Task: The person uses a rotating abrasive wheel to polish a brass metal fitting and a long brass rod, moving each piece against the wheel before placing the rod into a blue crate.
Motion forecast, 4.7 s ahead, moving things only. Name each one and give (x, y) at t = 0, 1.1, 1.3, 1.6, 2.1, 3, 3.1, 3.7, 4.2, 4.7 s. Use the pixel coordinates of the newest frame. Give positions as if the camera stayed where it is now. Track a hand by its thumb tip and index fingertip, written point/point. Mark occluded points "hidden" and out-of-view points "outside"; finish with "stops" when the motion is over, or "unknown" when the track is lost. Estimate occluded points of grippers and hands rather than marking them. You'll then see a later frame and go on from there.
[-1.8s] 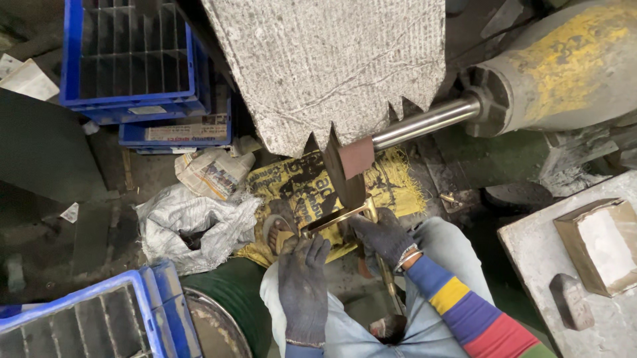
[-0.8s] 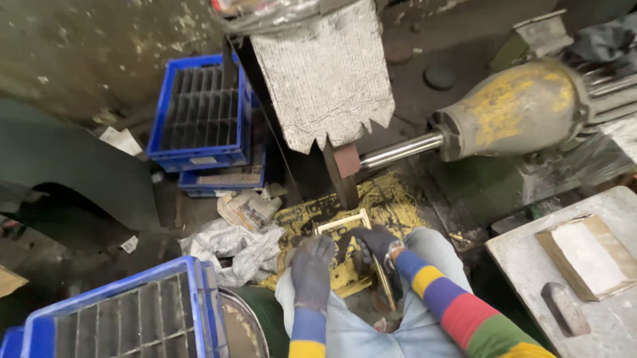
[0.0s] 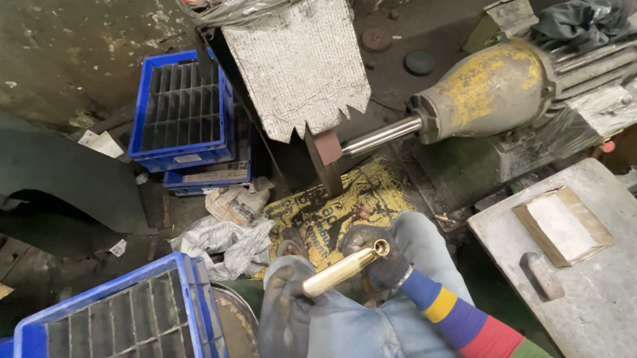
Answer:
L-shaped brass faucet fitting: (358, 263) (373, 255) (365, 264) (355, 258) (344, 250) (340, 215) (339, 214) (341, 211) (339, 214) (339, 208)
left hand: (282, 294)/(293, 271) (358, 261)/(346, 257) (352, 261)/(345, 260) (348, 259)/(342, 255) (343, 254)/(340, 249) (345, 218)/(343, 219) (344, 216)/(344, 220) (343, 212)/(341, 217) stops
right hand: (357, 256)/(354, 252) (346, 297)/(361, 251) (389, 284)/(383, 259) (422, 245)/(398, 254) (414, 239)/(395, 246) (388, 203)/(385, 214) (387, 201)/(385, 213) (385, 198)/(386, 207) (383, 197)/(382, 204) (376, 190)/(378, 197)

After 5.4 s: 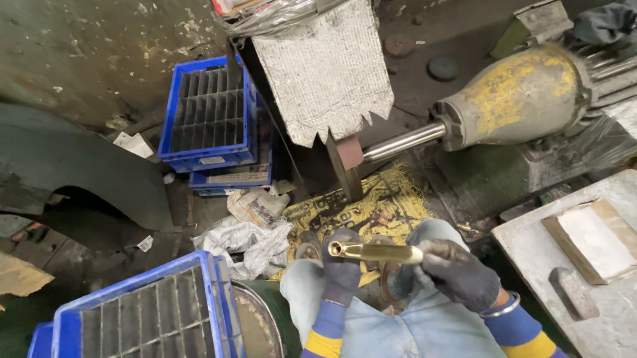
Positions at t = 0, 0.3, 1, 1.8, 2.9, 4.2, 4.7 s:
L-shaped brass faucet fitting: (360, 252) (381, 263) (355, 214) (345, 236) (339, 228) stops
left hand: (357, 242)/(360, 243) (376, 249)/(376, 247) (382, 242)/(366, 227) (340, 261)/(334, 249) (330, 238)/(322, 230) (328, 240)/(324, 235) (330, 243)/(326, 236)
right hand: (421, 255)/(415, 260) (401, 276)/(393, 243) (350, 302)/(348, 286) (343, 252)/(339, 257) (338, 236)/(334, 244) (335, 232)/(332, 237) (331, 228)/(331, 238)

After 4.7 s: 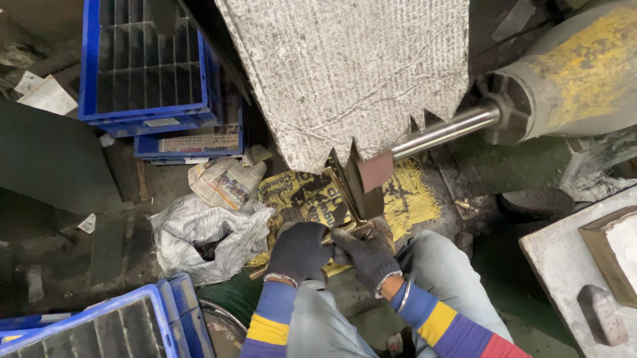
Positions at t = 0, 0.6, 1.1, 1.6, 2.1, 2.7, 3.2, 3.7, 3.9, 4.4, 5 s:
L-shaped brass faucet fitting: (344, 228) (345, 227) (346, 227) (341, 311) outside outside (370, 251) (352, 299) (348, 308) (343, 313) (342, 344)
left hand: (331, 248)/(325, 236) (337, 247)/(323, 234) (336, 254)/(324, 255) (326, 336)/(306, 321) outside/(354, 346) outside outside outside outside outside outside
right hand: (335, 232)/(334, 245) (334, 229)/(333, 242) (334, 226)/(338, 246) (337, 345)/(328, 321) outside outside (387, 303)/(386, 290) (385, 322)/(392, 297) (382, 330)/(381, 316) (384, 343)/(383, 332) (384, 348)/(390, 339)

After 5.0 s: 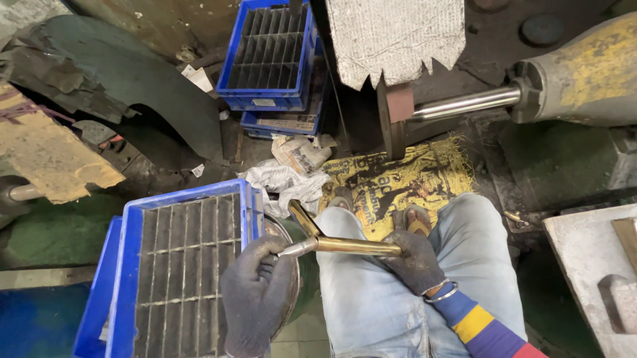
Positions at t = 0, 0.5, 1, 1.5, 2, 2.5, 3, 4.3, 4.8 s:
L-shaped brass faucet fitting: (348, 246) (346, 252) (386, 241) (414, 236) (408, 192) (418, 183) (428, 180) (365, 181) (375, 182)
short steel tube: (297, 249) (302, 250) (339, 242) (364, 232) (362, 181) (368, 172) (374, 166) (308, 154) (322, 154)
left hand: (286, 256)/(284, 248) (288, 246)/(293, 243) (325, 244)/(333, 245) (337, 231)/(351, 232) (344, 192)/(352, 197) (363, 200)/(362, 187) (377, 191)/(372, 179) (316, 185)/(315, 179) (322, 187)/(323, 182)
right hand: (379, 255)/(385, 251) (385, 256)/(391, 245) (451, 240)/(444, 219) (495, 229)/(494, 200) (485, 174)/(482, 176) (487, 163)/(487, 171) (500, 161)/(499, 168) (428, 167)/(427, 175) (439, 166)/(439, 173)

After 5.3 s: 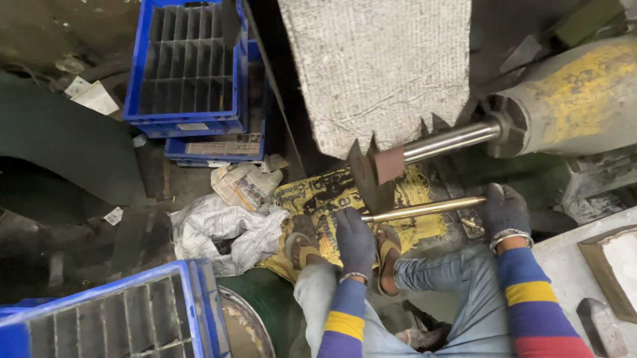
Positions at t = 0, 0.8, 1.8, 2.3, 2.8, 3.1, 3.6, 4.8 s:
L-shaped brass faucet fitting: (420, 210) (346, 225) (342, 226) (385, 214) (341, 224) (413, 209) (321, 232) (345, 219)
short steel tube: (366, 219) (289, 237) (286, 240) (330, 227) (285, 237) (361, 218) (268, 247) (291, 234)
left hand: (356, 219)/(354, 213) (290, 239)/(287, 230) (289, 242)/(285, 233) (324, 233)/(324, 229) (286, 240)/(283, 237) (350, 224)/(347, 217) (265, 249)/(267, 250) (288, 238)/(286, 235)
right hand: (490, 186)/(486, 195) (410, 200)/(406, 203) (410, 198)/(405, 203) (453, 184)/(450, 191) (405, 196)/(401, 203) (473, 188)/(472, 192) (390, 200)/(386, 207) (408, 193)/(403, 197)

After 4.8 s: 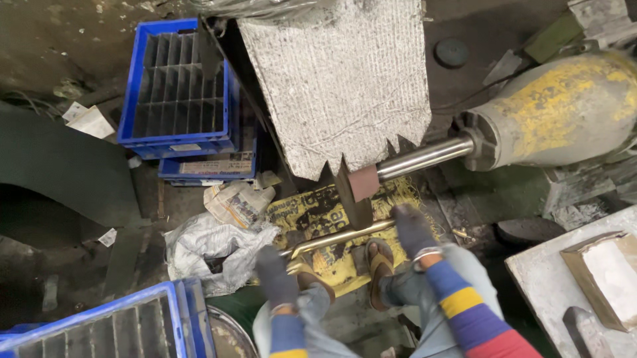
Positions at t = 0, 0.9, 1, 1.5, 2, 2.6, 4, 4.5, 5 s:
L-shaped brass faucet fitting: (336, 238) (317, 255) (336, 245) (371, 231) (327, 245) (350, 238) (319, 256) (380, 232) (357, 241)
short steel tube: (285, 254) (308, 249) (310, 249) (322, 246) (276, 263) (302, 253) (270, 276) (331, 250) (308, 258)
left hand: (282, 258)/(280, 254) (266, 276)/(256, 268) (281, 267)/(275, 260) (314, 250)/(313, 247) (276, 265)/(272, 262) (298, 251)/(295, 253) (267, 279)/(264, 275) (325, 259)/(324, 259) (304, 260)/(302, 257)
right hand: (397, 211)/(393, 214) (380, 221)/(378, 227) (397, 214)/(396, 222) (433, 200)/(431, 205) (390, 210)/(387, 219) (412, 205)/(410, 217) (382, 214)/(383, 213) (439, 194)/(435, 203) (419, 202)/(416, 213)

